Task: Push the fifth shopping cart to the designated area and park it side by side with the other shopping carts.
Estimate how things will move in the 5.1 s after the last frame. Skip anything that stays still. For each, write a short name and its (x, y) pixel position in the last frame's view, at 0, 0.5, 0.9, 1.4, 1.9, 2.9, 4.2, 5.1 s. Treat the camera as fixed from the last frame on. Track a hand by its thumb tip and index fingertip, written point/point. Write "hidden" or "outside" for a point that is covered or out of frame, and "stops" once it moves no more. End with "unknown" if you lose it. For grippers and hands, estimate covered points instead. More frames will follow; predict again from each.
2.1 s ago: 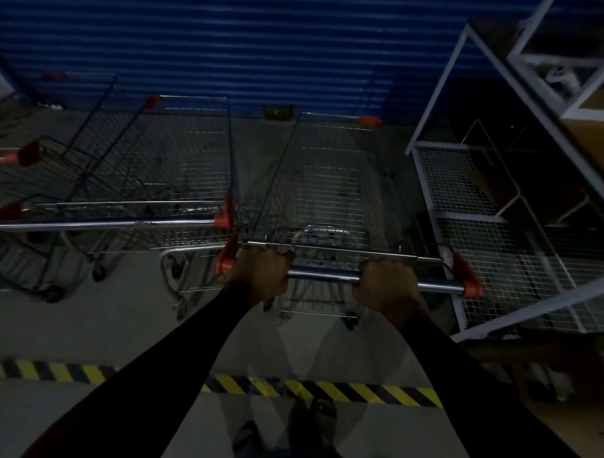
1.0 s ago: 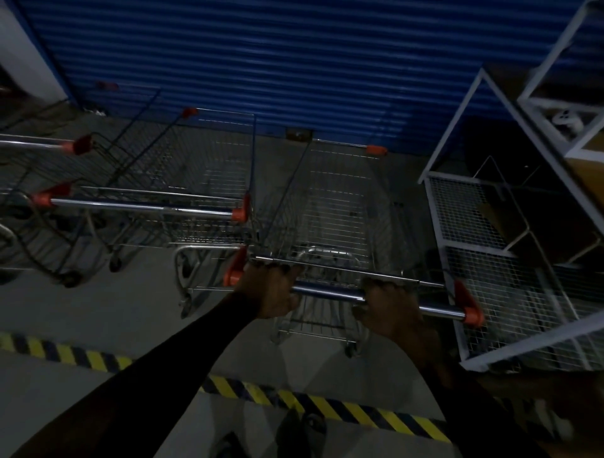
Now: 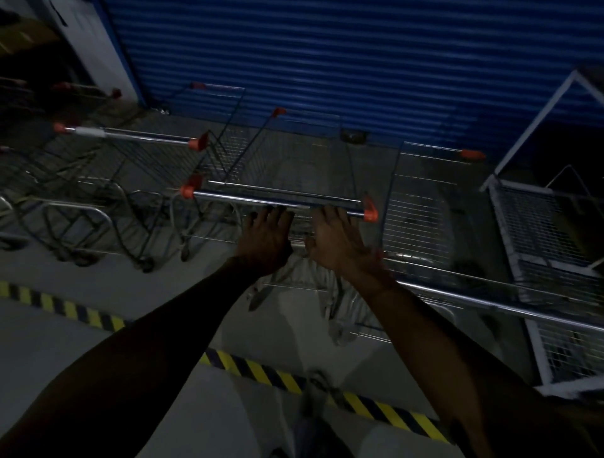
wire shopping cart with red corners: (294, 184) (296, 179) (290, 185) (280, 202) (281, 203) (284, 206) (290, 209) (308, 208)
left hand: (286, 250)/(284, 219) (262, 212)/(255, 204) (251, 214)/(245, 200) (217, 241)/(219, 230) (218, 238)/(224, 231) (219, 241)/(226, 230) (205, 224)/(204, 204) (95, 170)/(101, 151)
right hand: (310, 241)/(317, 219) (304, 215)/(310, 211) (289, 222)/(298, 218) (259, 259)/(274, 254) (259, 257)/(277, 254) (267, 257)/(282, 251) (225, 216)/(236, 209) (113, 165)/(126, 148)

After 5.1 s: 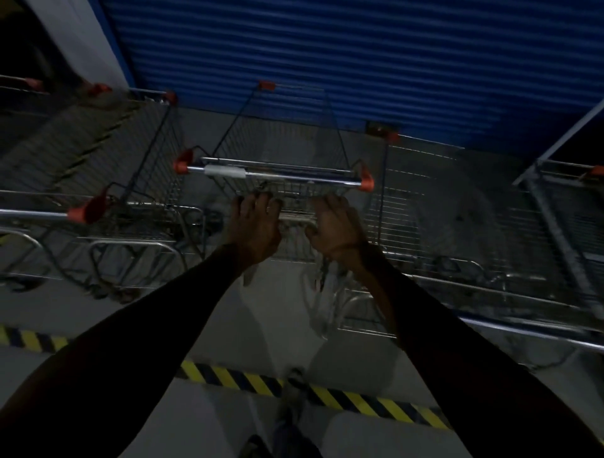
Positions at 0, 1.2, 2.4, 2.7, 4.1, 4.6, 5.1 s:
wire shopping cart with white handle label: (281, 161) (274, 192) (263, 207) (260, 210) (357, 215) stops
wire shopping cart with red corners: (104, 170) (104, 170) (104, 170) (104, 170) (125, 156) (130, 166) (119, 177)
left hand: (275, 234)/(272, 206) (216, 237)/(213, 221) (207, 267)/(208, 250) (196, 274)/(193, 246) outside outside outside
right hand: (309, 230)/(314, 202) (263, 250)/(274, 240) (262, 279)/(272, 270) (222, 274)/(244, 245) (12, 189)/(42, 182) (20, 208)/(39, 201) outside/(16, 222)

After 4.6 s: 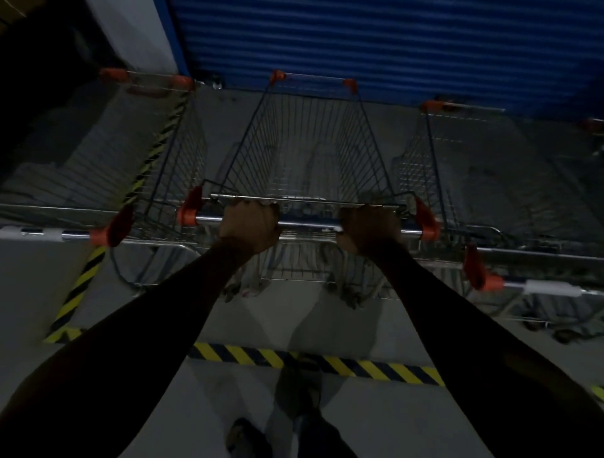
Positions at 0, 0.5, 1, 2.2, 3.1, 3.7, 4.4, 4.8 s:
wire shopping cart with red corners: (310, 170) (311, 187) (313, 187) (317, 192) (303, 188) stops
wire shopping cart with white handle label: (104, 170) (104, 170) (104, 170) (104, 170) (104, 170) (109, 163) (115, 167) (116, 169)
left hand: (277, 227)/(268, 215) (275, 251)/(265, 235) (280, 255)/(270, 236) (288, 274)/(275, 243) (54, 212)/(73, 199) outside outside outside
right hand: (341, 237)/(351, 228) (337, 266)/(351, 255) (341, 265)/(348, 247) (329, 281)/(338, 251) (67, 225)/(86, 212) (32, 229)/(54, 224) (25, 236)/(41, 231) (21, 243)/(43, 233)

